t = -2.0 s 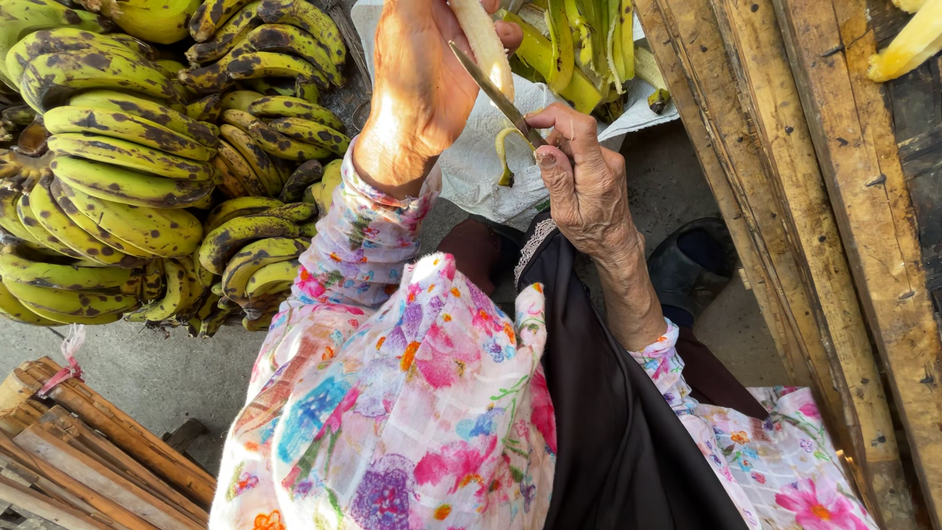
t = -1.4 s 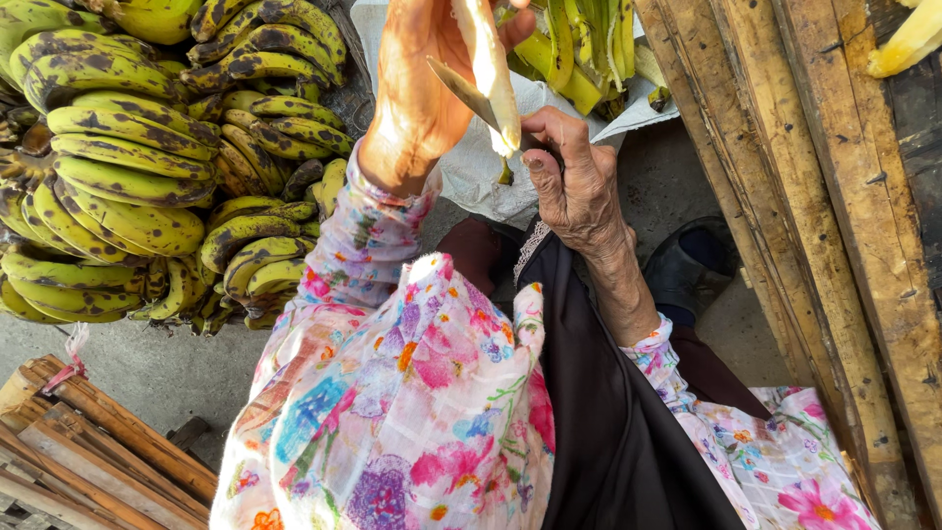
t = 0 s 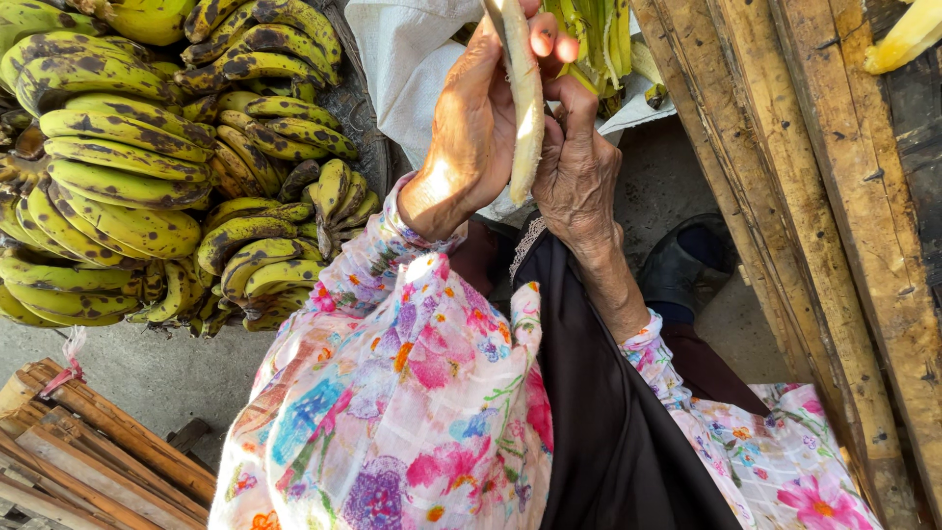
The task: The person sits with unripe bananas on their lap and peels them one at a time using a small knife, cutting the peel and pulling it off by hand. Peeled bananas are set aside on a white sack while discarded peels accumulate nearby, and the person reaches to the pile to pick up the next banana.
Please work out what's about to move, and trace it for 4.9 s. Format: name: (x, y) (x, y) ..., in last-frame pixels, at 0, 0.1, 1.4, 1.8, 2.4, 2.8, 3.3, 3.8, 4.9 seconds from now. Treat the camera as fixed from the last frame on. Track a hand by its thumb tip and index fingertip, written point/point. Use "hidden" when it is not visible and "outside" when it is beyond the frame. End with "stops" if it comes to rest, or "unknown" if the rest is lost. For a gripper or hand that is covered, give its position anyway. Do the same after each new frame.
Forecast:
small knife: (496, 26) (494, 17) (595, 67) (591, 58) (516, 46) (530, 47) (559, 45) (630, 51) (647, 71)
spotted green banana: (302, 19) (302, 19) (302, 19) (385, 29) (473, 40) (523, 47) (537, 81) outside (544, 63)
right hand: (538, 115)/(558, 80) (535, 109)/(560, 73) (573, 125)/(593, 97) (576, 114)/(584, 97) (545, 120)/(543, 55) (561, 102)/(591, 18) (585, 106)/(583, 62) (644, 101)/(626, 68) (580, 97)/(586, 85)

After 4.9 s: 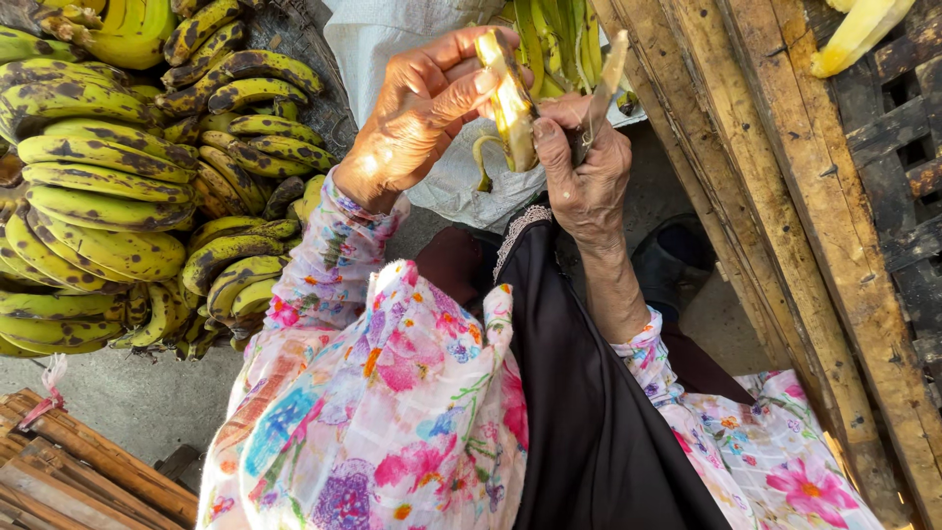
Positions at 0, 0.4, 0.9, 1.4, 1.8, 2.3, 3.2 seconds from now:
small knife: (599, 100) (658, 83) (581, 81) (626, 76) (482, 94) (477, 97) (469, 45)
spotted green banana: (508, 97) (530, 93) (502, 74) (430, 72) (451, 39) (456, 45) (495, 96)
left hand: (487, 78)/(511, 39) (535, 143)/(528, 58) (517, 102)/(505, 42) (423, 39)/(438, 6) outside outside (443, 6)/(486, 21)
right hand: (543, 123)/(548, 112) (577, 110)/(576, 101) (520, 138)/(539, 108) (549, 108)/(575, 82) (518, 135)/(511, 105) (514, 141)/(515, 110) (520, 126)/(528, 89)

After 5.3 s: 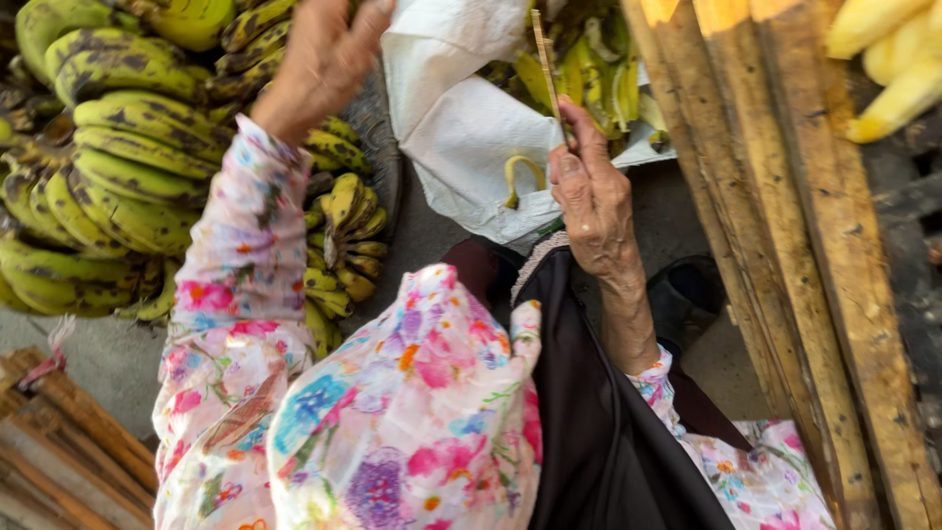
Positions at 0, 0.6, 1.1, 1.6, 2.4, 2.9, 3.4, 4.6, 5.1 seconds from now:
small knife: (551, 85) (568, 111) (608, 108) (677, 140) (631, 124) (707, 137) (587, 101) (515, 100) (531, 81)
long spotted green banana: hidden (574, 107) (548, 124) (435, 25) (567, 126) (550, 130) (480, 86) (536, 107) (555, 133)
left hand: (431, 8)/(434, 1) (573, 136)/(574, 81) (578, 152)/(564, 100) outside (579, 169)/(596, 96) (576, 154)/(580, 76) (461, 4)/(482, 17) (502, 15)/(528, 44) (529, 44)/(561, 78)
right hand: (565, 159)/(571, 106) (585, 165)/(621, 101) (612, 165)/(602, 123) (651, 193)/(642, 147) (594, 162)/(594, 143) (623, 146)/(617, 147) (594, 148)/(609, 109) (548, 165)/(565, 135) (555, 156)/(579, 125)

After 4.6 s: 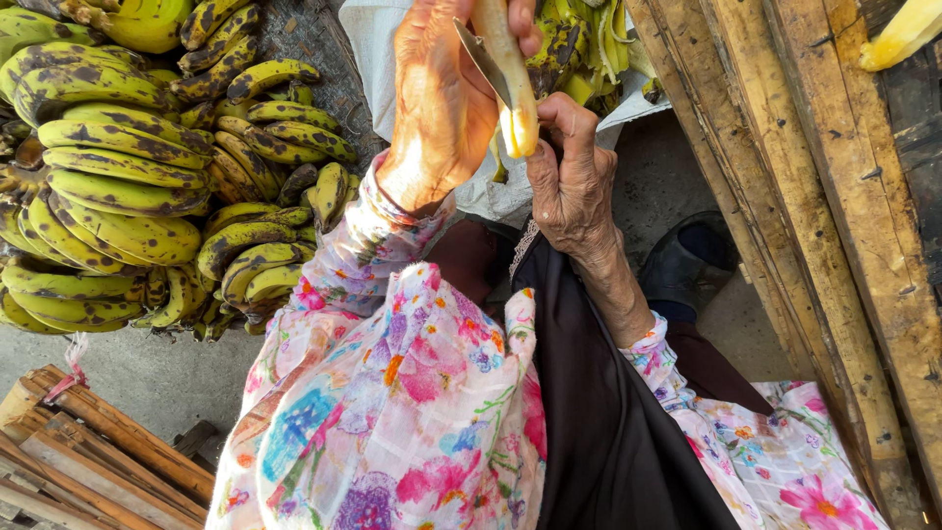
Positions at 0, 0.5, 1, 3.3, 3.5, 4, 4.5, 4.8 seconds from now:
small knife: (489, 71) (502, 49) outside (499, 43) (506, 42) (522, 47) (536, 36) (573, 37)
long spotted green banana: (509, 77) (531, 103) (534, 90) hidden hidden hidden hidden hidden
short spotted green banana: (271, 74) (271, 74) (271, 74) hidden (482, 20) (514, 55) (513, 71) (482, 35)
left hand: outside/(489, 9) (488, 10)/(528, 44) (569, 79)/(571, 2) unknown
right hand: (531, 137)/(546, 102) (537, 127)/(559, 90) (555, 117)/(590, 72) (535, 112)/(523, 55) (542, 112)/(565, 29) (558, 111)/(572, 25) (560, 91)/(557, 48) (591, 89)/(572, 60)

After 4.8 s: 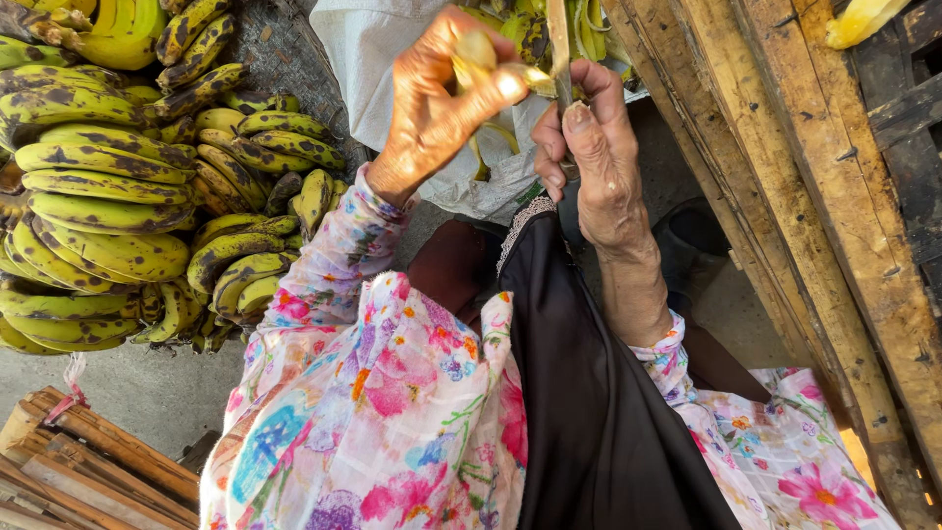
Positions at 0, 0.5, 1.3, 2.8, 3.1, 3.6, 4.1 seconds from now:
small knife: (561, 66) (622, 69) (618, 92) (494, 87) (482, 83) (485, 72) (494, 51)
short spotted green banana: (477, 62) (438, 18) (526, 95) hidden (485, 63) (506, 91) (514, 108)
left hand: (518, 80)/(506, 53) outside (550, 138)/(529, 39) unknown
right hand: (579, 114)/(561, 85) (590, 121)/(617, 61) (574, 98)/(585, 101) (527, 132)/(531, 109) (524, 132)/(532, 102) (527, 128)/(542, 99) (527, 112)/(545, 86)

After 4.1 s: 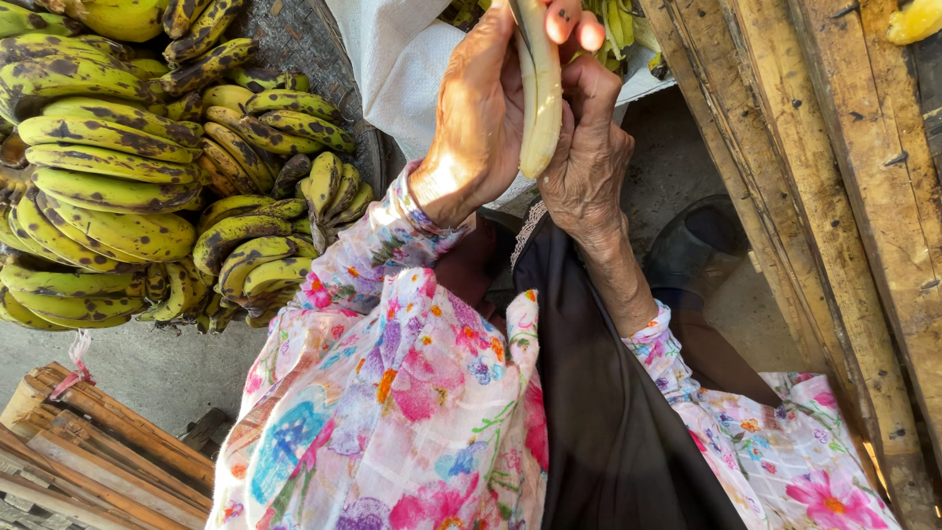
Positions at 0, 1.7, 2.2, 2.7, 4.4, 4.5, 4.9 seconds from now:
small knife: (521, 29) (550, 30) (557, 27) (527, 9) (736, 44) (665, 21) hidden
right hand: (551, 97)/(572, 70) (566, 81)/(583, 57) (566, 89)/(589, 65) (550, 81)/(561, 20) (696, 115)/(661, 57) (646, 95)/(618, 37) (562, 63)/(591, 12)

